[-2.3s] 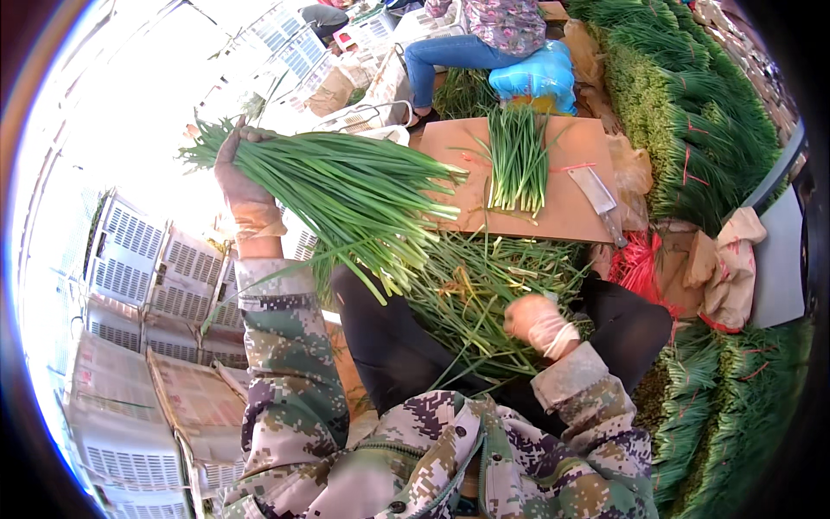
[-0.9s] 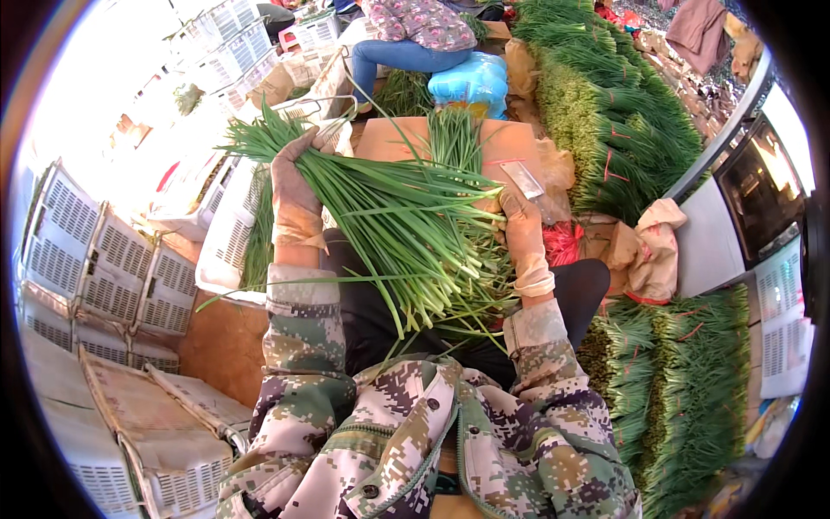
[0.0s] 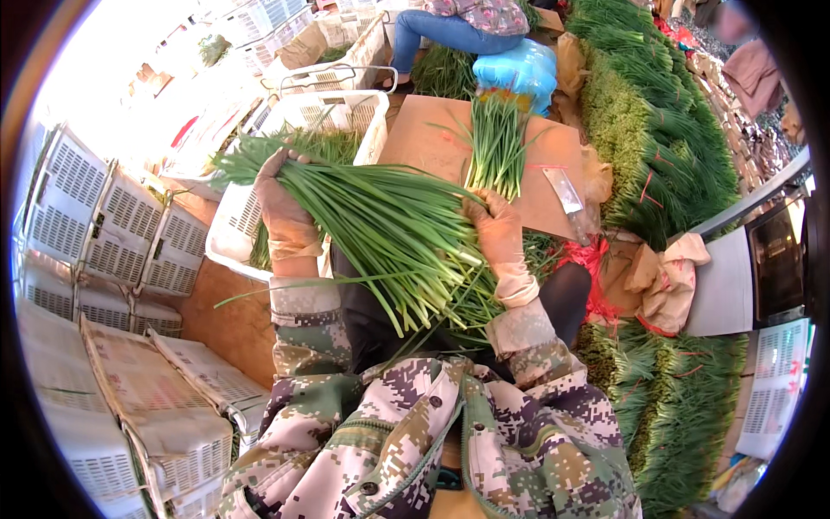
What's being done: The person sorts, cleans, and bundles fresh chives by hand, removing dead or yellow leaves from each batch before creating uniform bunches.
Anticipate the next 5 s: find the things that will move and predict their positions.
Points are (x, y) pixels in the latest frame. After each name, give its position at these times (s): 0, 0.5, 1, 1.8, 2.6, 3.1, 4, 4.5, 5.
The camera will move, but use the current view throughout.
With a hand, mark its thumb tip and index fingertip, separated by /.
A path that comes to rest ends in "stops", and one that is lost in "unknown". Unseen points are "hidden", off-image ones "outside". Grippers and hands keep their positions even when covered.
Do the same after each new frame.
bunch of green chives: (363, 214) (389, 207) (380, 217) (403, 127) (535, 176) (559, 184) (554, 208) (559, 220) (590, 219)
left hand: (284, 152)/(290, 145) (324, 136)/(330, 132) (289, 154)/(298, 143) (387, 73)/(383, 75) (440, 83)/(436, 83) (425, 247)/(415, 217) (487, 277)/(477, 269) (499, 282)/(477, 281) (450, 301)/(427, 307)
right hand: (465, 200)/(465, 195) (533, 224)/(523, 224) (497, 200)/(488, 199) (423, 192)/(470, 115) (552, 126)/(534, 116) (595, 136)/(583, 140) (593, 159)/(572, 141) (589, 176)/(572, 156) (626, 182)/(615, 177)

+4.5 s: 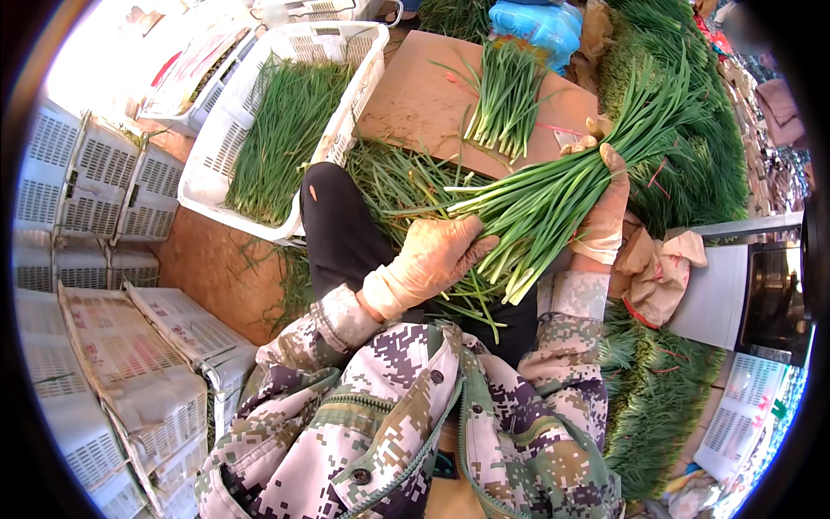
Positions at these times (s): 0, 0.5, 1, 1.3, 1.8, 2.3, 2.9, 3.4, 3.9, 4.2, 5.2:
bunch of green chives: (567, 188) (598, 192) (672, 210) (655, 205) (654, 219) (674, 229) (651, 221) (649, 221) (646, 215) (640, 209) (629, 197)
left hand: (492, 243)/(469, 238) (438, 256)/(412, 260) (446, 271)/(422, 248) (535, 210)/(533, 188) (580, 225)/(560, 222) (421, 280)/(409, 267) (580, 233)/(566, 249) (558, 241)/(548, 250) (397, 206)/(396, 213) (482, 237)/(483, 221) (567, 215)/(574, 196)
right hand: (607, 148)/(591, 123) (642, 163)/(632, 155) (722, 209)/(717, 197) (709, 199)/(701, 180) (699, 200)/(692, 184) (726, 235)/(720, 225) (716, 215)/(707, 185) (700, 206)/(689, 195) (692, 222)/(685, 207) (690, 213)/(683, 202) (668, 181)/(660, 170)

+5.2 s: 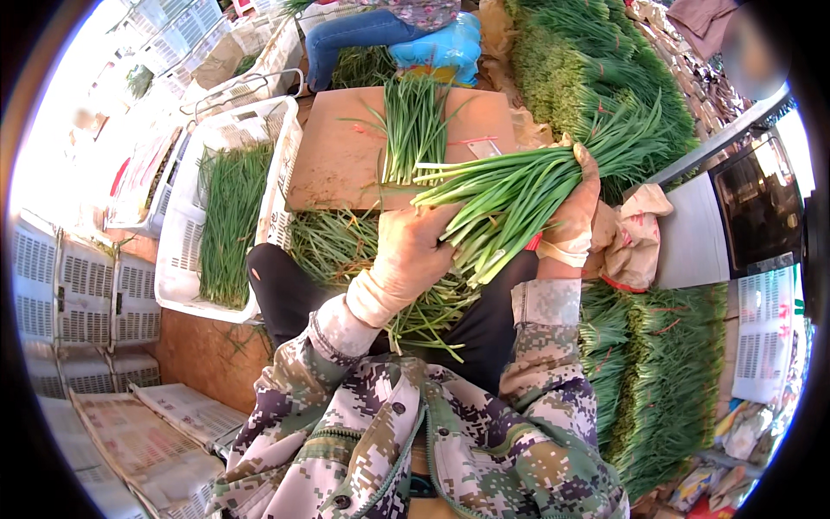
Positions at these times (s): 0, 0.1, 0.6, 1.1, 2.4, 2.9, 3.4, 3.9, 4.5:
bunch of green chives: (532, 184) (531, 182) (534, 177) (521, 174) (548, 182) (541, 184) (577, 180) (566, 184) (529, 188)
left hand: (464, 229)/(465, 208) (460, 242)/(460, 231) (403, 265)/(399, 252) (439, 234)/(462, 211) (483, 266)/(489, 242) (441, 336)/(441, 330) (375, 295)/(366, 286) (490, 256)/(507, 229) (471, 233)/(457, 214)
right hand: (578, 149)/(565, 142) (579, 150)/(566, 143) (584, 143)/(571, 132) (569, 128)/(550, 114) (612, 138)/(592, 119) (608, 144)/(591, 126) (645, 164)/(628, 148) (623, 161)/(606, 151) (578, 159)/(560, 155)

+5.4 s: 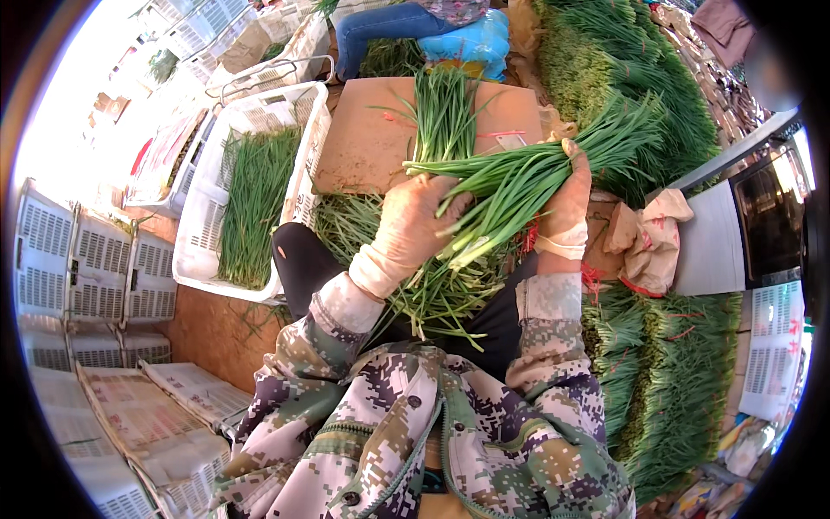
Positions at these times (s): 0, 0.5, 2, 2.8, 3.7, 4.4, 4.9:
bunch of green chives: (532, 175) (523, 178) (545, 169) (547, 185) (560, 169) (552, 157) (557, 172)
left hand: (465, 198)/(463, 185) (438, 192)/(438, 186) (472, 199)/(471, 177) (392, 175)/(395, 191) (475, 218)/(482, 199) (501, 180)/(504, 158) (411, 159)/(421, 168)
right hand: (571, 144)/(556, 139) (571, 145)/(559, 141) (593, 139)/(575, 124) (601, 155)/(584, 147) (612, 149)/(595, 140) (598, 129)/(580, 119) (613, 146)/(596, 133)

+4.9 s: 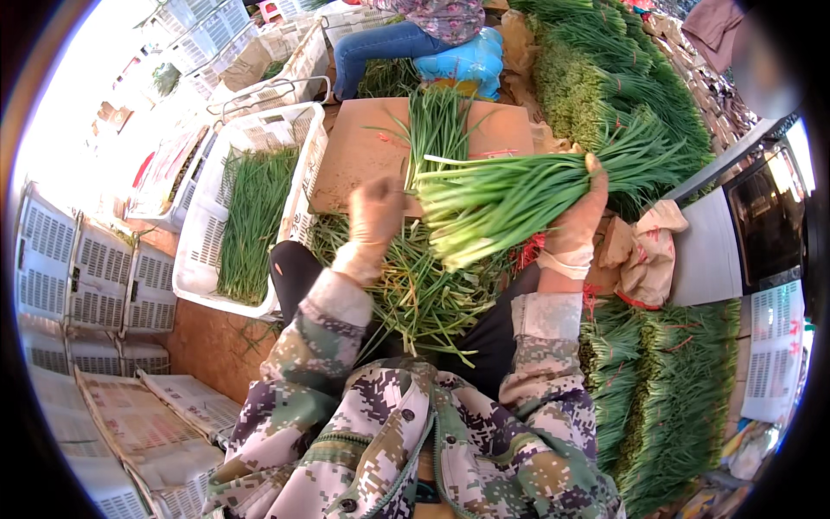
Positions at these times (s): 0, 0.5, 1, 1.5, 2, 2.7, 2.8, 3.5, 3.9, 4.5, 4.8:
bunch of green chives: (538, 188) (541, 191) (529, 185) (527, 177) (513, 175) (533, 173) (534, 189) (526, 168) (530, 172) (550, 186) (529, 191)
left hand: (397, 181)/(407, 189) (357, 257)/(352, 249) (430, 236)/(431, 215) (449, 220)/(445, 191) (458, 206)/(458, 184) (380, 248)/(381, 262) (382, 239)/(383, 252) (467, 195)/(459, 173) (458, 200)/(461, 188) (352, 254)/(348, 261) (368, 192)/(352, 123)
right hand: (594, 159)/(576, 147) (597, 161)/(578, 152) (591, 147)/(568, 134) (588, 140)/(567, 127) (558, 140)/(543, 131) (605, 158)/(589, 148) (602, 157)/(584, 148) (578, 138)/(560, 130) (572, 146)/(562, 135) (606, 160)/(592, 147) (583, 149)/(561, 132)

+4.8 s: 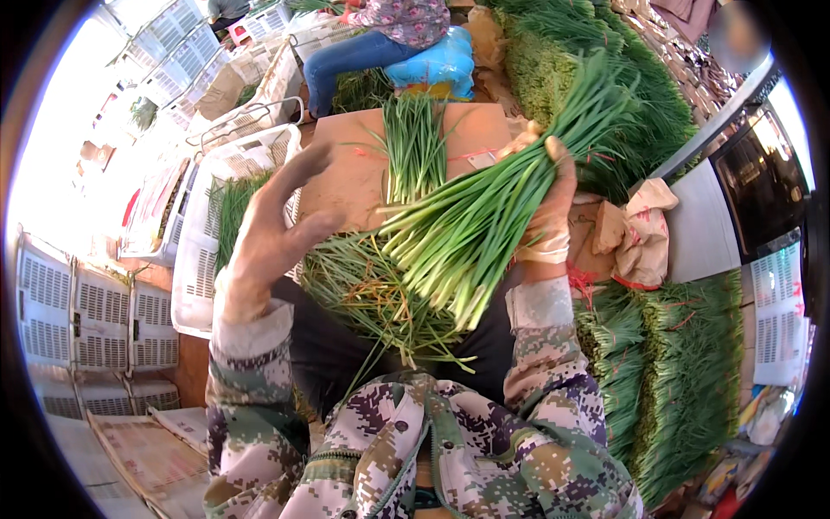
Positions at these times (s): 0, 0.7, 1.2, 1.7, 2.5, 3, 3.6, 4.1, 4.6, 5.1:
bunch of green chives: (506, 195) (436, 190) (365, 229) (384, 212) (420, 210) (407, 222) (386, 236) (387, 241) (387, 239) (388, 234)
left hand: (342, 219)/(321, 149) (446, 301)/(439, 267) (380, 328)/(421, 279) (414, 306)/(416, 257) (419, 307)/(387, 259) (416, 328)/(417, 290) (412, 334)/(415, 299) (411, 334)/(411, 305) (417, 334)/(412, 303) (421, 334)/(414, 300)
right hand: (557, 144)/(533, 129) (410, 199)/(413, 189) (472, 205)/(430, 202) (421, 298)/(407, 259) (394, 252)/(402, 235) (395, 259)/(400, 244) (400, 258)/(400, 239) (465, 240)/(464, 222) (412, 252)/(386, 219) (402, 260)/(414, 245)

